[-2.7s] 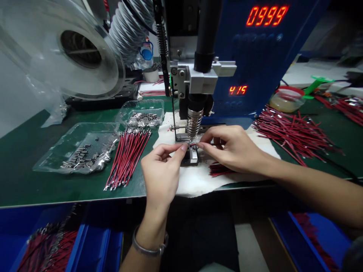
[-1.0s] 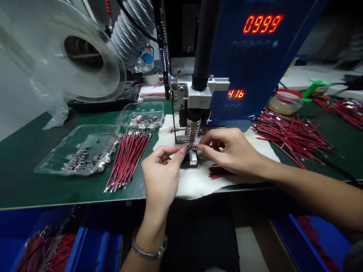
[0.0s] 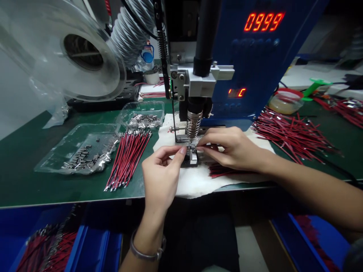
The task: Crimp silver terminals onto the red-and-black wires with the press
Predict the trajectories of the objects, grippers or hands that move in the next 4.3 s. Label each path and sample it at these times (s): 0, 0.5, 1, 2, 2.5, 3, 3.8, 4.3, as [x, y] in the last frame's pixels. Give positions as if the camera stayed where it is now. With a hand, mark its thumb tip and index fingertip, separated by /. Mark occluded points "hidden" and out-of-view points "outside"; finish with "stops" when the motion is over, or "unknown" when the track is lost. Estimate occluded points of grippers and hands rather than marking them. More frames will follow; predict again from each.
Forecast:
red-and-black wire: [210, 148] [209, 148] [210, 148] [210, 148] [210, 148] [209, 148] [210, 162] [131, 154]
silver terminal: [188, 148] [189, 148] [189, 148] [189, 149] [189, 148] [189, 148] [189, 156] hidden
left hand: [186, 149]/[184, 148] [188, 148]/[184, 149] [187, 149]/[184, 151] [187, 149]/[185, 152] [187, 149]/[184, 152] [187, 150]/[185, 152] [221, 173]/[225, 176] [140, 151]/[133, 161]
right hand: [202, 150]/[198, 149] [202, 149]/[196, 149] [204, 147]/[198, 149] [204, 148]/[198, 149] [204, 149]/[197, 149] [204, 148]/[198, 150] [203, 161]/[199, 160] [211, 157]/[216, 159]

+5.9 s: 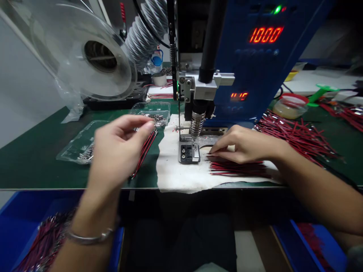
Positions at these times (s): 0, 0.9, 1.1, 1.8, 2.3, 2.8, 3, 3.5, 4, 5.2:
red-and-black wire: [222, 155] [211, 145] stops
silver terminal: [155, 122] [191, 142] [192, 142] [191, 144] stops
left hand: [154, 124]/[153, 122] [190, 144]/[188, 141] [190, 143]/[185, 142] [191, 144]/[187, 144] [191, 144]/[187, 145] [191, 144]/[187, 145] [191, 144]/[187, 146] stops
right hand: [218, 155]/[212, 158] [205, 146]/[200, 145] [205, 147]/[199, 147] [204, 145]/[201, 146] [204, 144]/[201, 146] [203, 145]/[201, 147] [204, 145]/[201, 147] [203, 145]/[202, 147] [203, 146]/[201, 147] [207, 148]/[200, 148]

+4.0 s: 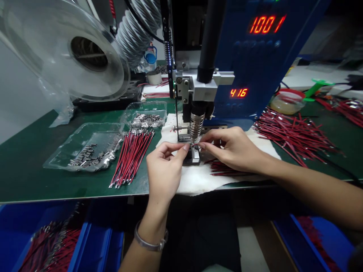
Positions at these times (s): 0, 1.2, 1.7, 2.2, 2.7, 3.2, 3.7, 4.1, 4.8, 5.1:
red-and-black wire: [212, 146] [212, 147] [212, 147] [212, 147] [212, 147] [213, 147] [225, 162] [190, 158] [138, 156] hidden
silver terminal: [191, 144] [192, 146] [190, 146] [190, 146] [190, 146] [191, 146] [200, 163] [158, 134] hidden hidden
left hand: [190, 145]/[185, 147] [191, 147]/[187, 149] [189, 145]/[186, 149] [188, 146]/[186, 149] [187, 145]/[186, 148] [188, 145]/[187, 148] [223, 177]/[227, 172] [192, 158]/[190, 155] [141, 141]/[133, 145] [93, 141]/[85, 144]
right hand: [203, 146]/[201, 147] [208, 148]/[200, 149] [208, 148]/[200, 149] [208, 148]/[200, 148] [207, 148]/[200, 148] [207, 148]/[201, 149] [214, 165]/[213, 163] [219, 152]/[215, 153] [220, 158]/[214, 161] [218, 158]/[213, 158]

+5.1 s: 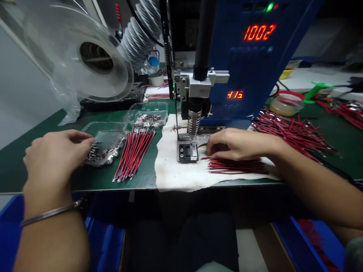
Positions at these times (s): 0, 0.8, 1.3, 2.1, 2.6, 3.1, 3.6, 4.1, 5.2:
red-and-black wire: [218, 158] [219, 149] [211, 146] stops
silver terminal: hidden hidden [175, 130] [189, 142] stops
left hand: [98, 138]/[91, 141] [116, 130]/[107, 138] [172, 133]/[173, 130] [188, 140]/[187, 138] [191, 142]/[184, 145] [189, 142]/[184, 145] stops
right hand: [215, 157]/[211, 157] [216, 151]/[207, 153] [203, 147]/[199, 147] [201, 146]/[199, 146] stops

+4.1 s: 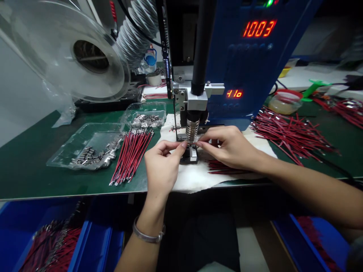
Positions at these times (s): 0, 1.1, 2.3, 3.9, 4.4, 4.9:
red-and-black wire: [209, 144] [209, 144] [210, 145] [210, 146] [210, 146] [219, 149]
silver terminal: [189, 143] [189, 143] [190, 144] [190, 145] [191, 145] [195, 149]
right hand: [201, 145]/[198, 147] [201, 144]/[198, 147] [204, 147]/[198, 147] [203, 147]/[198, 147] [203, 147]/[199, 148] [209, 153]/[208, 154]

